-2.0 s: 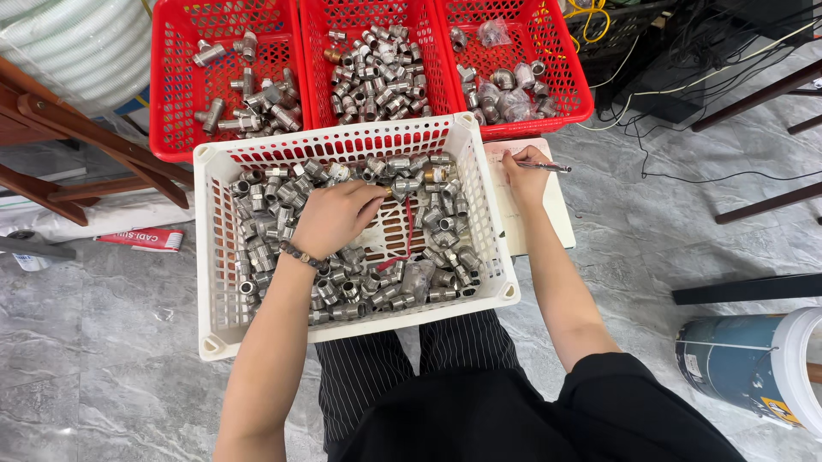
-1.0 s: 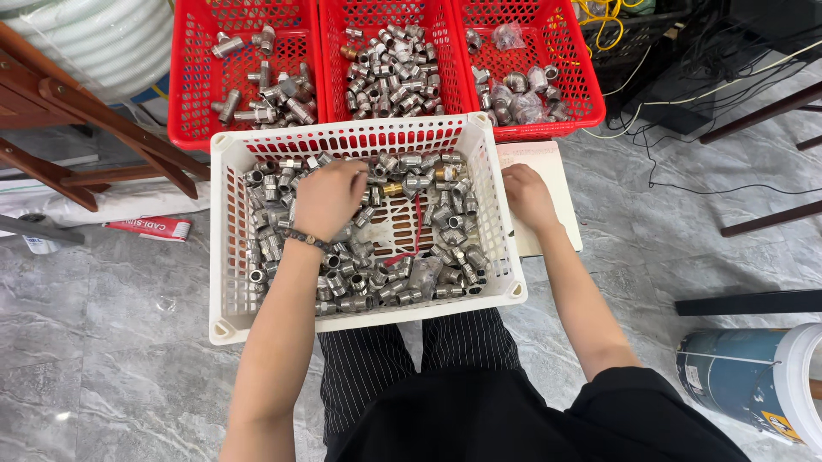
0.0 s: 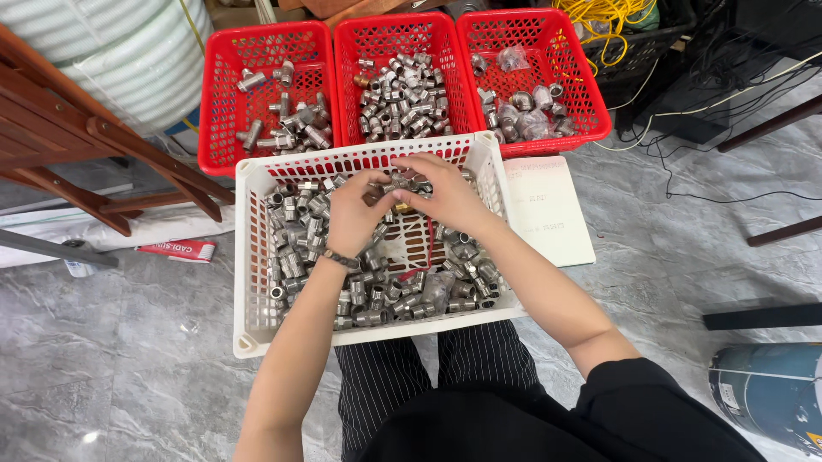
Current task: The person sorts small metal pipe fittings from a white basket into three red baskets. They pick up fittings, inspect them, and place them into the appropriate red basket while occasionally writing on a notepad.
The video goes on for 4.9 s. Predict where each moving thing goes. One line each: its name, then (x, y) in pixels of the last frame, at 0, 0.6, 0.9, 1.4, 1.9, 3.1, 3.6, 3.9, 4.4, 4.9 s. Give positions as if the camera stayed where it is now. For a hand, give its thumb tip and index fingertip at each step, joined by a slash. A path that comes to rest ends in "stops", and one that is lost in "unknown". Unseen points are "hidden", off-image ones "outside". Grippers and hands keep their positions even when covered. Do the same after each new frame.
silver hex pipe fitting: (376, 190) (396, 178) (399, 193) (393, 181) (402, 170) hidden hidden hidden hidden hidden
silver fitting with white thread tape: hidden hidden hidden hidden hidden hidden (377, 171) (390, 179) (392, 194) (386, 189)
left hand: (398, 193)/(388, 183) (390, 193)/(383, 173) (394, 200)/(394, 177) (388, 197)/(379, 175) (383, 190)/(373, 166) (360, 194)/(365, 182) (375, 181)/(372, 163) (384, 192)/(384, 168) (392, 202)/(394, 178) (389, 197)/(379, 173)
right hand: (399, 192)/(392, 164) (403, 191)/(403, 165) (397, 202)/(394, 181) (404, 190)/(402, 166) (411, 176)/(409, 154) (391, 196)/(380, 186) (394, 187)/(393, 152) (396, 194)/(391, 165) (388, 205)/(386, 180) (391, 194)/(380, 174)

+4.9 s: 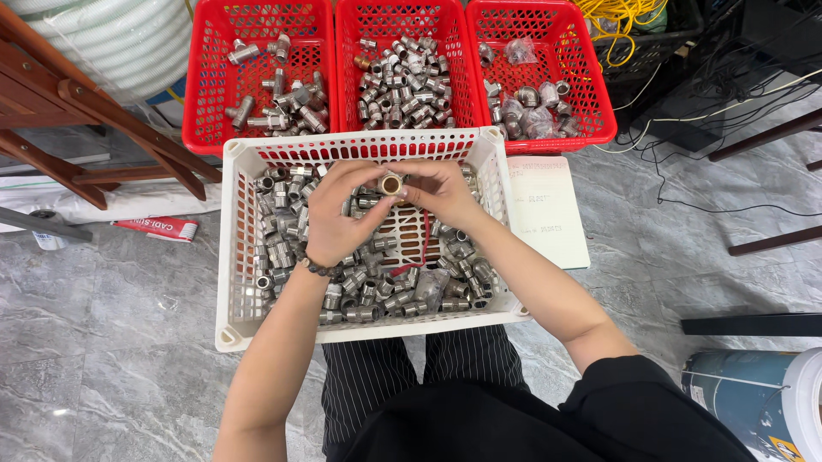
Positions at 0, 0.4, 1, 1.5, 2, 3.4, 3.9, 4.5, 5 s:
silver fitting with white thread tape: (390, 185) (397, 147) (419, 81) hidden hidden hidden hidden hidden hidden
left hand: (395, 195)/(386, 169) (378, 174)/(363, 143) (361, 161)/(354, 131) (406, 219)/(408, 217) (397, 212)/(403, 209) (395, 212)/(400, 208) (394, 211)/(398, 208) (381, 215)/(387, 206) (389, 244)/(383, 235)
right hand: (395, 190)/(385, 168) (409, 157)/(405, 138) (433, 71)/(429, 69) (515, 167)/(512, 162) (500, 214)/(501, 210) (526, 170)/(530, 178) (531, 171)/(534, 177) (519, 189)/(508, 187) (471, 139)/(451, 130)

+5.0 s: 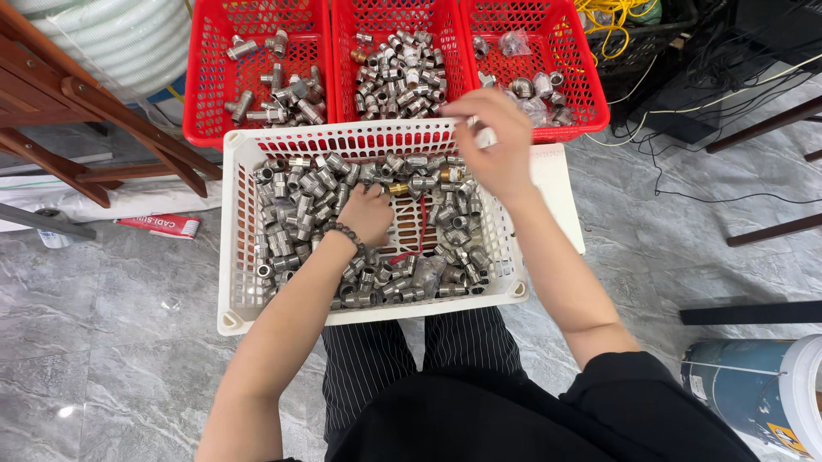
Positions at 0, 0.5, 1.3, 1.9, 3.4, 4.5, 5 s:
silver hex pipe fitting: hidden (379, 158) (380, 175) (376, 164) hidden hidden hidden
brass pipe fitting: (399, 189) (399, 189) (399, 189) (399, 189) (396, 192) (390, 158) (389, 167)
left hand: (385, 234)/(379, 226) (382, 173)/(372, 151) (382, 180)/(387, 155) (383, 177)/(375, 153) (387, 204)/(385, 188) (383, 169)/(374, 145) (392, 178)/(388, 156)
right hand: (458, 125)/(439, 115) (390, 175)/(385, 146) (378, 184)/(377, 165) (391, 169)/(380, 148) (398, 200)/(392, 190) (390, 176)/(390, 147) (393, 180)/(388, 151)

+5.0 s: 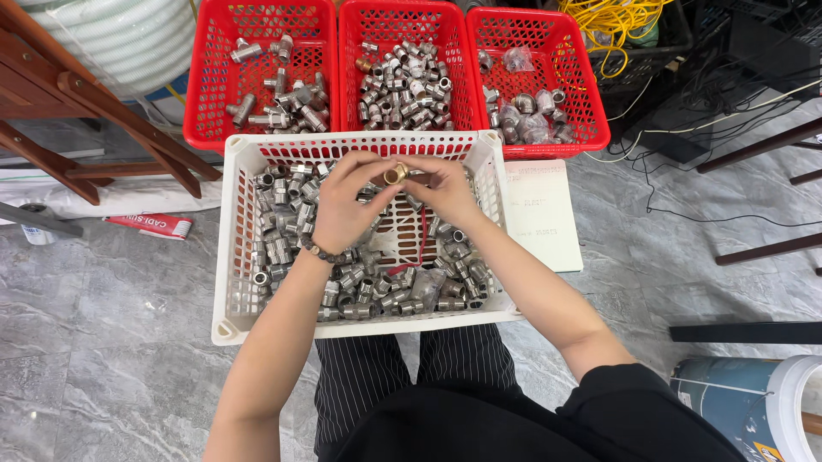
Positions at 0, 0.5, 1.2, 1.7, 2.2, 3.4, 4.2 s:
brass pipe fitting: (396, 173) (397, 185) (442, 75) (438, 110) stops
right hand: (398, 187)/(394, 158) (395, 193)/(396, 171) (442, 77)/(440, 78) (416, 174)/(412, 168) (430, 204)/(430, 190) (395, 201)/(394, 187) (403, 194)/(394, 170)

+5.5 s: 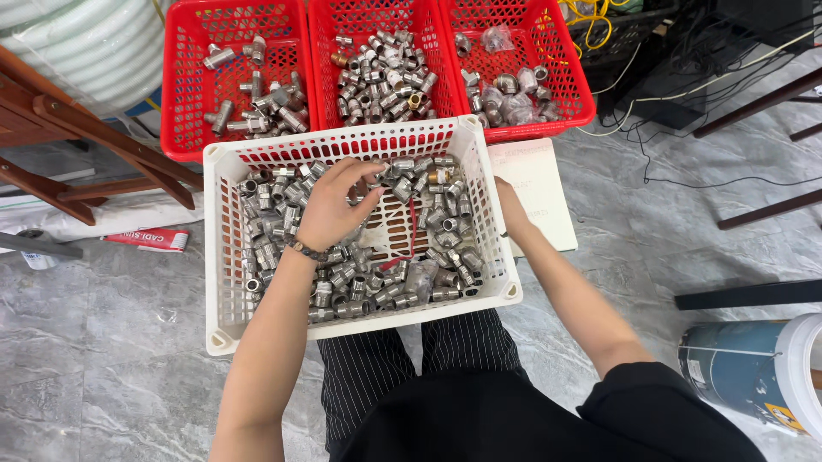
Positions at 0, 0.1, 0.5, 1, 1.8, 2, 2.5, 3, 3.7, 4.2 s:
dark pen: hidden hidden hidden hidden (566, 193) (549, 172) (549, 163) (549, 165) hidden hidden
left hand: (378, 189)/(384, 170) (379, 191)/(385, 174) (381, 194)/(390, 182) (380, 193)/(387, 185) (377, 192)/(383, 187) (376, 192)/(384, 186) (375, 190)/(384, 186) (375, 190)/(381, 187) (366, 194)/(370, 192) (369, 219)/(364, 216)
right hand: (473, 200)/(476, 184) (472, 203)/(475, 187) (473, 202)/(481, 185) (476, 208)/(480, 197) (555, 155)/(550, 155) (518, 148)/(523, 148) (510, 152)/(515, 160) (518, 158)/(522, 164) (504, 173)/(492, 169) (488, 106)/(473, 103)

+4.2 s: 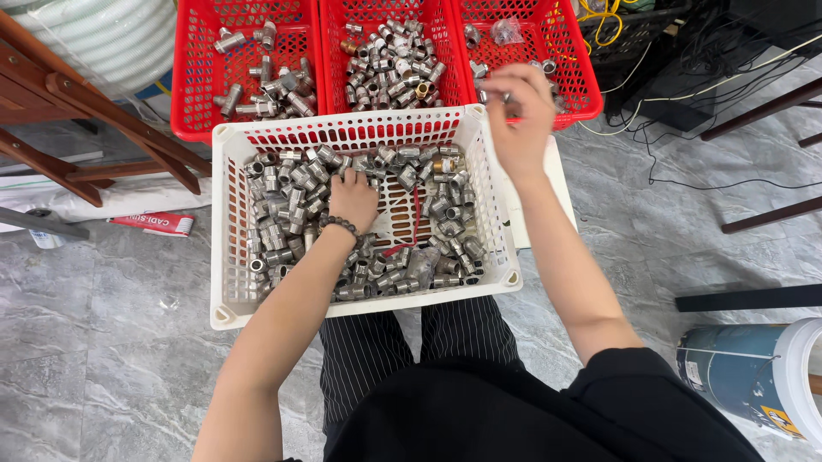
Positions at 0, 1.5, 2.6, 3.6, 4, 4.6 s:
long silver pipe fitting: hidden (362, 161) (380, 112) (429, 73) stops
brass and silver fitting with white end: (446, 164) (446, 164) (446, 164) (446, 164) (437, 161) (384, 152)
left hand: (371, 208)/(366, 205) (359, 165)/(363, 141) (351, 141)/(345, 118) (360, 154)/(365, 139) (365, 160)/(371, 145) (377, 165)/(372, 142)
right hand: (493, 95)/(478, 92) (361, 173)/(355, 150) (386, 125)/(385, 99) (421, 160)/(418, 154) (435, 178)/(436, 166) (388, 167)/(389, 141)

